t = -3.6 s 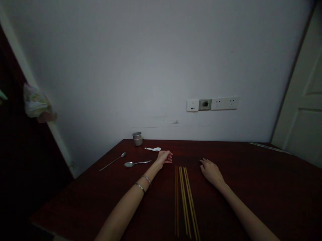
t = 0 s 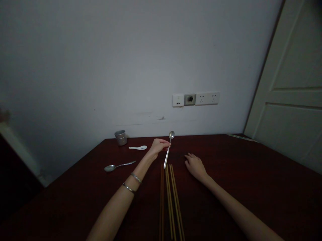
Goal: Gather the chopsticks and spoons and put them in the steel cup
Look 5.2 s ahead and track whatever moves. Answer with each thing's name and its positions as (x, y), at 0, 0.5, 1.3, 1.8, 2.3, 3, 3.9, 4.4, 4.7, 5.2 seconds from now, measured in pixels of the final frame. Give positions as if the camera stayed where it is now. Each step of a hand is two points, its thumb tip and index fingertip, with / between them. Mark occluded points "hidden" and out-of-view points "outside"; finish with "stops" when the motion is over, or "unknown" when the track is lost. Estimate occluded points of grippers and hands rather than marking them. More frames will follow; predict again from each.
long-handled steel spoon: (169, 149) (168, 147) (178, 142) (172, 156) (180, 164) (181, 183) (181, 190) stops
left hand: (171, 145)/(171, 145) (171, 142)/(170, 142) (177, 142)/(180, 138) (179, 146)/(180, 149) (183, 149)/(182, 152) (163, 143)/(164, 149) (162, 149)/(163, 155) (162, 152)/(163, 156) stops
right hand: (187, 160)/(184, 156) (168, 160)/(167, 159) (184, 144)/(184, 147) (178, 141)/(179, 145) (177, 142)/(177, 143) (176, 161)/(178, 161) (170, 171)/(176, 168) (172, 171)/(176, 168) (172, 171)/(177, 169) (174, 165)/(178, 166)

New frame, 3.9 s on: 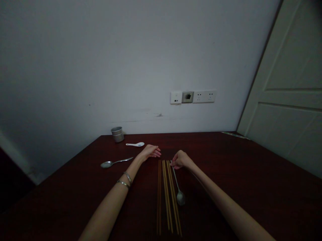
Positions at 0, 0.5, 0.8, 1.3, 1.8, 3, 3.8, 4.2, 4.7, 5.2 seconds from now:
steel tablespoon: (116, 162) (116, 162) (116, 162) (116, 162) (116, 162) hidden (122, 161) (128, 151) (165, 147) (171, 150)
right hand: (167, 166)/(172, 163) (169, 166)/(173, 164) (169, 166)/(173, 164) (171, 161)/(175, 162) (185, 154)/(186, 152) (186, 155)/(186, 153) (186, 155)/(186, 153) (186, 154)/(186, 153) (186, 154)/(186, 152) (186, 141)/(185, 141)

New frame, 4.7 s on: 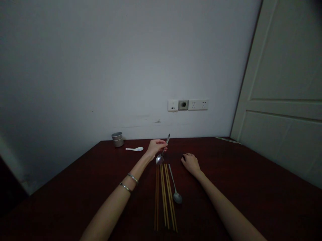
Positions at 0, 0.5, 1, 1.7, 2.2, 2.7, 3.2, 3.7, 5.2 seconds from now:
steel tablespoon: (163, 150) (168, 152) (173, 158) (179, 169) (179, 174) (179, 176) (180, 179) stops
left hand: (168, 145)/(166, 144) (171, 147)/(169, 146) (177, 152)/(175, 150) (161, 148)/(160, 151) (151, 149)/(153, 152) (151, 149)/(153, 152) (151, 150)/(153, 152) (150, 150)/(153, 152) (140, 133)/(142, 135)
right hand: (183, 158)/(183, 156) (183, 145)/(182, 145) (178, 144)/(178, 143) (176, 152)/(178, 151) (174, 158)/(176, 158) (174, 162)/(175, 162) (174, 164)/(175, 164) (173, 165)/(175, 164) (190, 157)/(191, 156)

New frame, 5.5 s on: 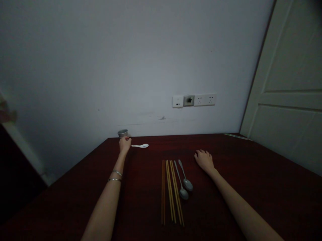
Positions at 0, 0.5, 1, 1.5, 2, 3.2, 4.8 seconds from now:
white ceramic soup spoon: (140, 146) (141, 146) (142, 143) (159, 147) (171, 154) (188, 166) (189, 170)
left hand: (131, 138)/(130, 138) (134, 143)/(134, 143) (135, 139)/(136, 139) (159, 131)/(160, 134) (172, 137)/(172, 140) (148, 144)/(152, 146) (148, 144)/(153, 147)
right hand: (196, 154)/(197, 152) (196, 154)/(197, 152) (196, 154)/(197, 153) (197, 154)/(197, 153) (178, 145)/(176, 145) (184, 160)/(186, 162) (186, 165)/(189, 166)

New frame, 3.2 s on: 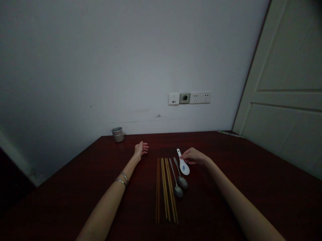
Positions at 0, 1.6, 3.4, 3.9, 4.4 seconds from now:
steel cup: (118, 135) (118, 135) (118, 134) (126, 130) (163, 138)
left hand: (143, 142)/(148, 144) (143, 142)/(148, 145) (123, 132)/(111, 131) (130, 129)/(123, 128) (165, 138)/(162, 132)
right hand: (179, 158)/(181, 160) (181, 163)/(184, 163) (194, 152)/(196, 149) stops

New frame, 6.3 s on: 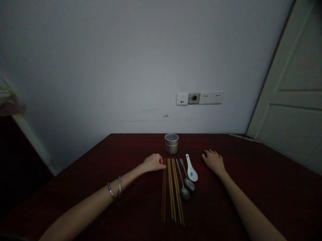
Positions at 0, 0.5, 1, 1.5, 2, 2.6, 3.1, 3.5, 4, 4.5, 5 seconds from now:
pair of brown chopsticks: (164, 189) (164, 189) (164, 190) (162, 188) (163, 173) (175, 160) (176, 160) (179, 159) (179, 158) (178, 158) (177, 156)
left hand: (165, 167)/(162, 167) (167, 168)/(163, 169) (168, 169)/(163, 168) (166, 168)/(161, 170) (168, 152)/(161, 156) (180, 138)/(174, 142) (180, 139)/(178, 142) stops
right hand: (204, 154)/(205, 151) (204, 154)/(205, 152) (204, 155)/(205, 151) (204, 155)/(205, 151) (205, 150)/(204, 147) (174, 131)/(173, 133) (174, 131)/(174, 134) (174, 130)/(176, 132) (174, 129)/(175, 132) (174, 129)/(175, 132) (177, 128)/(176, 123)

